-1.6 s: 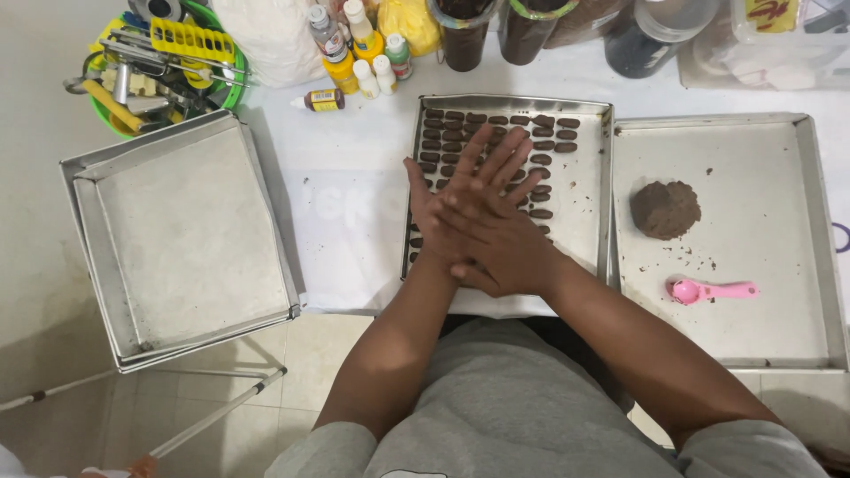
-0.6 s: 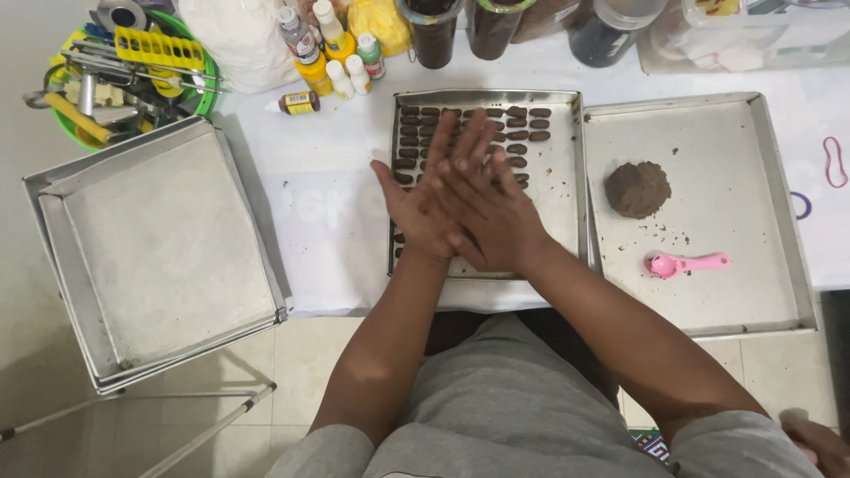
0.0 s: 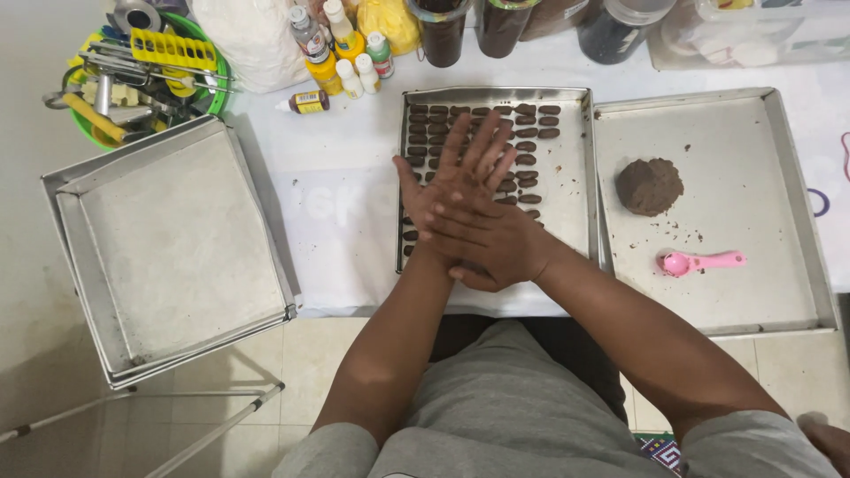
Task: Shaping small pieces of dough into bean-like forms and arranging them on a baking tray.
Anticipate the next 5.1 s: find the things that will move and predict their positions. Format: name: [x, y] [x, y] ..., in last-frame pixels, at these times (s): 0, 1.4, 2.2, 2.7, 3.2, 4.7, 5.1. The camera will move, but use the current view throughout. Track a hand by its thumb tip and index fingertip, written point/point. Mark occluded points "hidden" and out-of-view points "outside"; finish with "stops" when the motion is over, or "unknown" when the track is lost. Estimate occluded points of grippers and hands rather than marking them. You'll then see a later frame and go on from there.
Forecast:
small oblong brown dough piece: hidden [454, 193] hidden hidden [462, 191] [507, 166] [510, 172]
left hand: [391, 150]/[464, 107] [377, 163]/[453, 106] [380, 156]/[454, 103] [383, 146]/[456, 94] [383, 153]/[459, 107] [496, 155]/[508, 148] [502, 166]/[520, 168]
right hand: [448, 271]/[422, 236] [462, 219]/[448, 176] [456, 227]/[439, 179] [451, 262]/[425, 230] [483, 201]/[471, 172] [509, 177]/[513, 148] [513, 192]/[515, 145]

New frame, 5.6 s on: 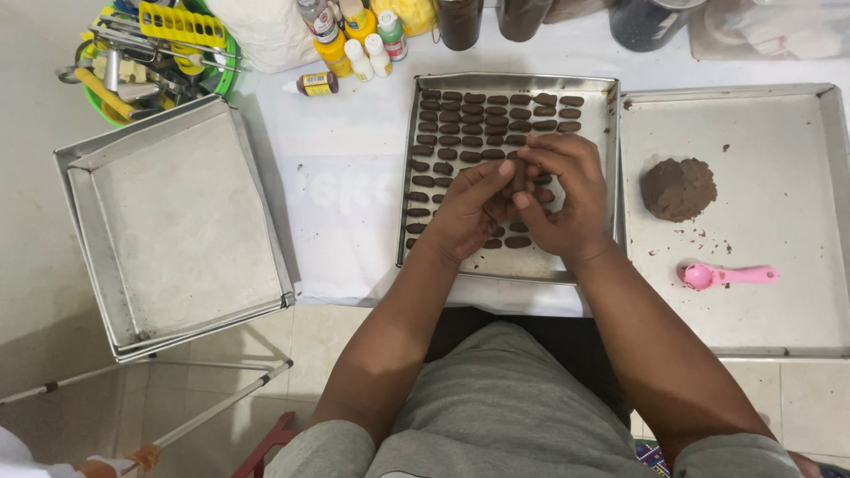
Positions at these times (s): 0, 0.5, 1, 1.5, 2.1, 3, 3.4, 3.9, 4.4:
small oblong brown dough piece: [518, 174] [517, 170] [519, 171] [521, 171] [460, 191] [452, 193] [451, 193] [476, 192] [569, 143]
left hand: [515, 160]/[532, 171] [513, 158]/[528, 179] [516, 155]/[527, 180] [519, 155]/[529, 178] [393, 141]/[463, 100] [369, 157]/[437, 96] [366, 165]/[435, 102] [371, 165]/[444, 105] [373, 167]/[444, 110]
right hand: [516, 189]/[523, 149] [514, 185]/[526, 150] [515, 182]/[525, 152] [520, 178]/[526, 153] [466, 208]/[452, 183] [465, 217]/[449, 180] [463, 214]/[447, 186] [481, 200]/[482, 183] [576, 153]/[577, 139]

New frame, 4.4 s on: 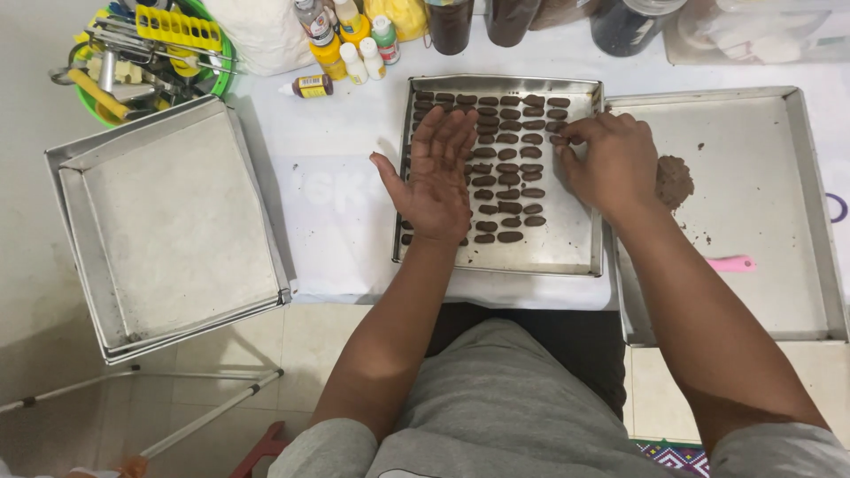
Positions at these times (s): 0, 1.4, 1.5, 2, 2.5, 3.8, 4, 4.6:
small oblong brown dough piece: hidden hidden hidden hidden [682, 213] [464, 176] [471, 178] [492, 183]
left hand: [372, 162]/[440, 107] [405, 157]/[477, 121] [404, 156]/[476, 122] [426, 165]/[494, 136] [465, 179]/[521, 163] [399, 136]/[474, 103] [389, 141]/[466, 103] [410, 139]/[502, 99]
right hand: [565, 151]/[566, 137] [651, 224]/[693, 155] [663, 218]/[689, 161] [671, 214]/[682, 190] [687, 219]/[693, 214] [477, 210]/[472, 169] [465, 233]/[452, 188] [489, 195]/[491, 162]

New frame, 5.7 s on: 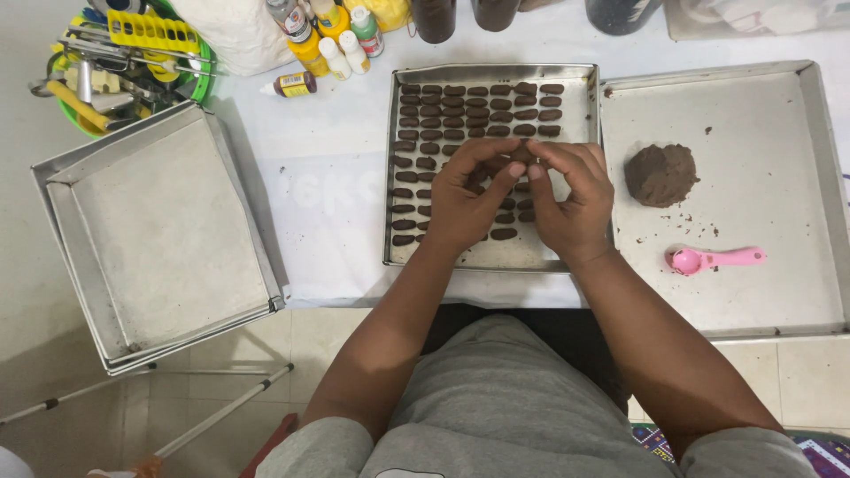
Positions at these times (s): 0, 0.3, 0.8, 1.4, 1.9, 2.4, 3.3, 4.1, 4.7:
small oblong brown dough piece: [523, 155] [526, 155] [525, 158] [517, 158] [506, 163] [506, 167] [484, 165] hidden hidden
tiny brown dough scrap: hidden hidden hidden hidden [578, 138] [715, 156] stops
left hand: [518, 166]/[513, 140] [520, 166]/[516, 143] [518, 163]/[522, 143] [508, 159]/[515, 151] [500, 161]/[514, 170] [514, 169]/[518, 163] [441, 123]/[499, 105] [372, 146]/[444, 86] [368, 145]/[447, 82]
right hand: [536, 160]/[530, 140] [535, 158]/[533, 142] [542, 157]/[532, 146] [524, 160]/[522, 149] [580, 140]/[577, 125] [754, 129]/[787, 102] [489, 168]/[490, 143] [449, 263]/[425, 213] [457, 238]/[438, 183]

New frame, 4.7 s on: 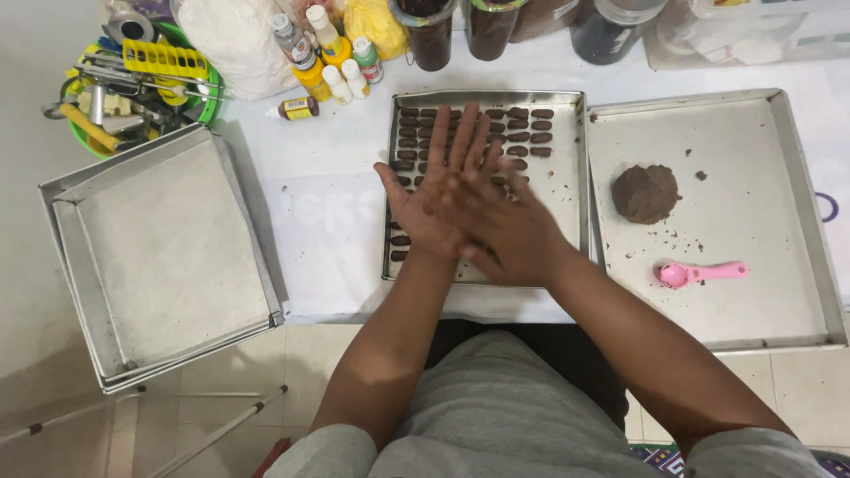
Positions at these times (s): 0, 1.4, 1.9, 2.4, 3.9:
small oblong brown dough piece: hidden [456, 189] [449, 201] [470, 206] [471, 208]
left hand: [372, 164]/[446, 107] [375, 161]/[448, 107] [377, 157]/[446, 107] [422, 145]/[499, 123] [442, 139]/[506, 136]
right hand: [456, 252]/[438, 200] [469, 218]/[456, 170] [475, 225]/[463, 177] [477, 215]/[462, 185] [475, 212]/[466, 188]

